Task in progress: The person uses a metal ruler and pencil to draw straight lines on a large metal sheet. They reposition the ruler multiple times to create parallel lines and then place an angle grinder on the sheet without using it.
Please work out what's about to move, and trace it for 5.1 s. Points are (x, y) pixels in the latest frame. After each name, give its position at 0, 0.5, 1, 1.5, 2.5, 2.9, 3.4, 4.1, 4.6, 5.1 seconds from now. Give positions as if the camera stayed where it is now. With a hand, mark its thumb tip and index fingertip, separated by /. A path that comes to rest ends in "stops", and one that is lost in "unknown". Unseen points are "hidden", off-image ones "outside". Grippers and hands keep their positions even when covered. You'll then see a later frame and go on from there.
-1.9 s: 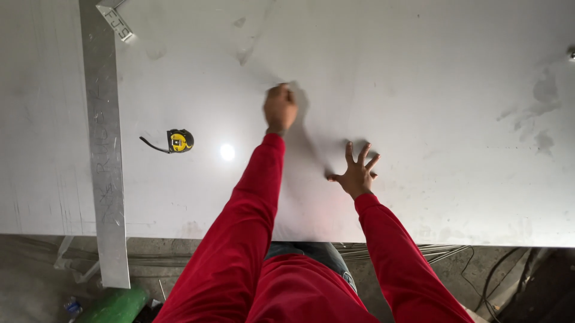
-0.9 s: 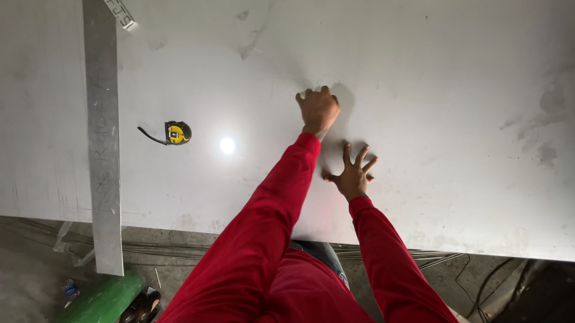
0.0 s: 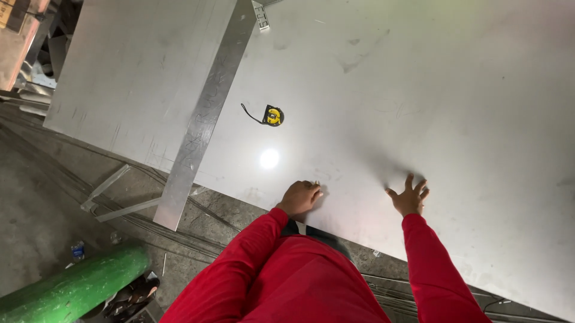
yellow-orange pencil: (315, 187) (230, 144) (234, 144) (251, 161) (260, 172) (257, 174) (257, 173) (261, 173) (269, 175) (269, 159)
left hand: (322, 194)/(319, 190) (240, 150)/(227, 133) (241, 151)/(237, 137) (255, 171)/(258, 155) (261, 183)/(265, 172) (256, 183)/(263, 169) (254, 182)/(262, 172) (262, 182)/(269, 169) (270, 186)/(276, 172) (275, 169)/(276, 158)
right hand: (387, 188)/(411, 174) (320, 207)/(341, 193) (325, 207)/(339, 199) (316, 211)/(326, 201) (310, 213)/(323, 201) (308, 215)/(321, 202) (333, 200)/(351, 189) (312, 217)/(327, 201) (309, 215)/(319, 204) (308, 216)/(318, 202)

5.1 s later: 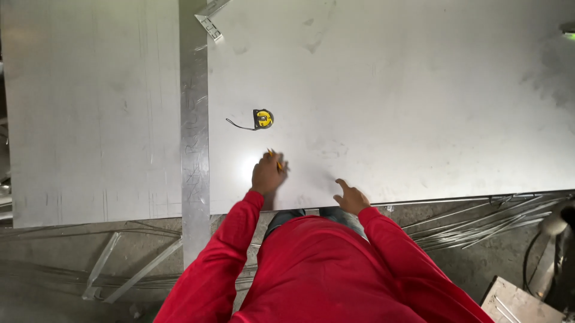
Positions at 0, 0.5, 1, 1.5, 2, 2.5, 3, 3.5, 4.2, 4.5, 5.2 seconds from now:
yellow and black tape measure: (263, 118) (270, 123) (406, 206) (520, 235) outside outside outside outside outside outside outside
yellow-orange pencil: (276, 160) (257, 114) (406, 192) (528, 225) outside outside outside outside outside outside outside
left hand: (286, 166)/(282, 157) (275, 128)/(265, 117) (406, 221)/(409, 200) (529, 247)/(530, 232) outside outside outside outside outside outside outside
right hand: (335, 196)/(337, 181) (353, 205)/(354, 197) (428, 188)/(405, 191) (541, 228)/(513, 219) (574, 250)/(566, 246) outside outside outside outside outside outside

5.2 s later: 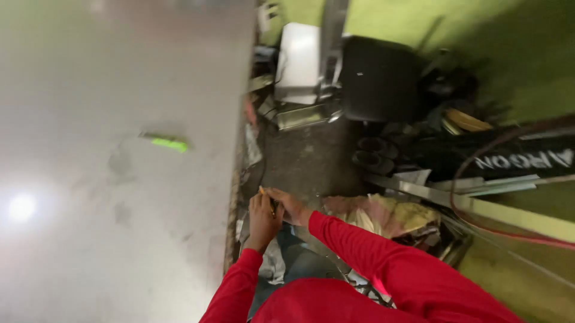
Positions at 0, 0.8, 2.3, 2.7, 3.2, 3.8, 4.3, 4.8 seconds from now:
yellow and black tape measure: (273, 205) (410, 189) (462, 153) (454, 155) (475, 139) (520, 64) (445, 46) (344, 80)
yellow-orange pencil: (263, 192) (505, 45) (526, 20) (524, 25) outside outside hidden hidden
long flexible metal strip: hidden hidden hidden hidden hidden hidden outside (218, 235)
short thin metal strip: hidden hidden hidden hidden hidden hidden (434, 43) (322, 82)
left hand: (282, 204)/(269, 194) (508, 46)/(505, 47) (526, 24)/(538, 8) (516, 23)/(516, 24) outside outside outside unknown
right hand: (266, 189)/(260, 191) (416, 202)/(420, 173) (474, 136)/(463, 143) (467, 139)/(457, 146) (484, 124)/(474, 130) (530, 44)/(548, 41) (435, 38)/(437, 43) (333, 80)/(341, 76)

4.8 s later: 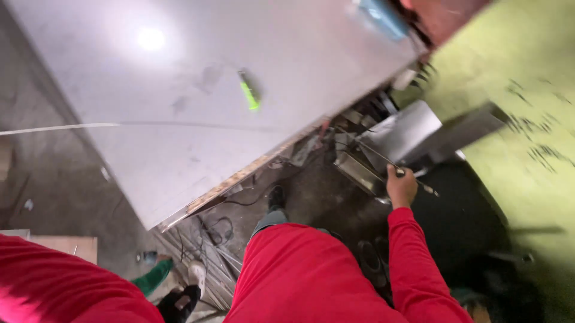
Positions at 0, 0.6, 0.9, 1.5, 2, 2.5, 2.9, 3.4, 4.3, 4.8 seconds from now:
yellow and black tape measure: (399, 173) (316, 162) (240, 194) (217, 201) (223, 198) (229, 197) (257, 184) (354, 204) (332, 189) (322, 183)
yellow-orange pencil: hidden (47, 246) (116, 240) (62, 279) (58, 309) (77, 288) (236, 191) (296, 184) (320, 189) (293, 181)
long flexible metal strip: (169, 166) (10, 198) (79, 234) (10, 266) (4, 314) hidden hidden hidden hidden hidden
short thin metal strip: (382, 157) (300, 153) (228, 163) (193, 172) (199, 162) (216, 148) (272, 106) (430, 190) (483, 247) (474, 240)
right hand: (390, 164)/(402, 168) (303, 167)/(319, 166) (215, 190)/(234, 192) (189, 205)/(212, 199) (196, 201)/(217, 199) (200, 196)/(222, 196) (233, 172)/(250, 177) (356, 177)/(352, 188) (518, 225)/(532, 239) (319, 156)/(317, 165)

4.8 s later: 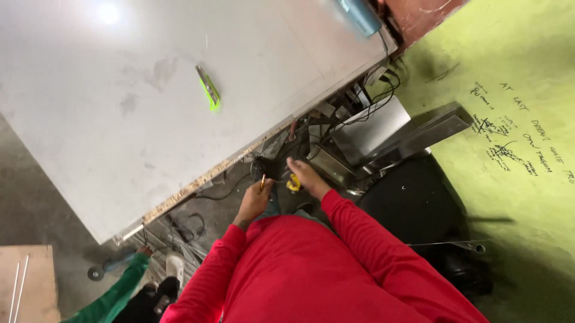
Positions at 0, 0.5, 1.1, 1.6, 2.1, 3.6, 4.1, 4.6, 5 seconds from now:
yellow and black tape measure: (294, 183) (267, 136) (239, 115) (237, 111) (236, 113) (263, 96) (235, 108) (211, 119) (211, 119)
yellow-orange pencil: (262, 183) (262, 137) hidden hidden hidden (268, 106) (232, 108) (246, 94) (234, 100)
blue angle grinder: (358, 13) (358, 13) (358, 13) outside (280, 26) (222, 67) stops
neon green utility knife: (208, 89) (208, 89) (208, 89) (208, 89) (208, 89) (208, 89) (201, 85) (179, 88) (179, 88)
left hand: (271, 181)/(273, 191) (278, 143)/(264, 131) (248, 125)/(226, 111) (250, 118)/(225, 113) (249, 120)/(224, 119) (279, 103)/(257, 106) (242, 109)/(212, 103) (257, 96)/(237, 102) (243, 105)/(224, 109)
right hand: (290, 156)/(289, 164) (273, 112)/(266, 122) (309, 55)/(318, 47) (353, 21)/(368, 2) (297, 62)/(305, 46) (287, 98)/(287, 72) (293, 96)/(285, 71) stops

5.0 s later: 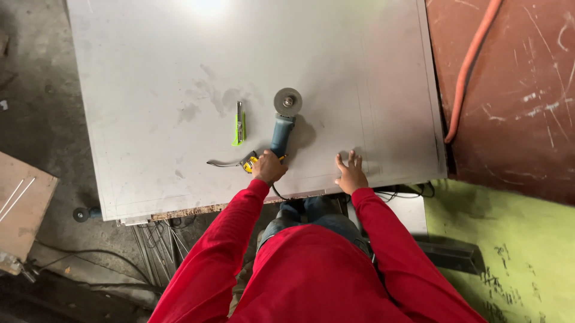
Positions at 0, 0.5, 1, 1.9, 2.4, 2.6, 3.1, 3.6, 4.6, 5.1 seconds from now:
yellow-orange pencil: (282, 158) (285, 160) (285, 158) (288, 160) (263, 152) (221, 152) (216, 169) stops
blue angle grinder: (283, 126) (286, 126) (286, 126) (287, 127) (283, 136) (285, 133) (284, 134) (284, 134) (253, 138) (253, 138)
left hand: (287, 167)/(269, 160) (289, 167)/(269, 159) (287, 162)/(270, 158) (284, 161)/(272, 159) (261, 153)/(254, 152) (222, 156)/(214, 151) (214, 172)/(202, 160) (215, 172)/(203, 161) (208, 174)/(199, 163) (210, 178)/(210, 164)
right hand: (335, 180)/(338, 155) (337, 178)/(340, 157) (341, 176)/(342, 159) (334, 177)/(343, 159) (284, 172)/(282, 147) (274, 176)/(269, 153) (272, 174)/(270, 154) (272, 175)/(270, 155) (218, 242)/(225, 250) outside

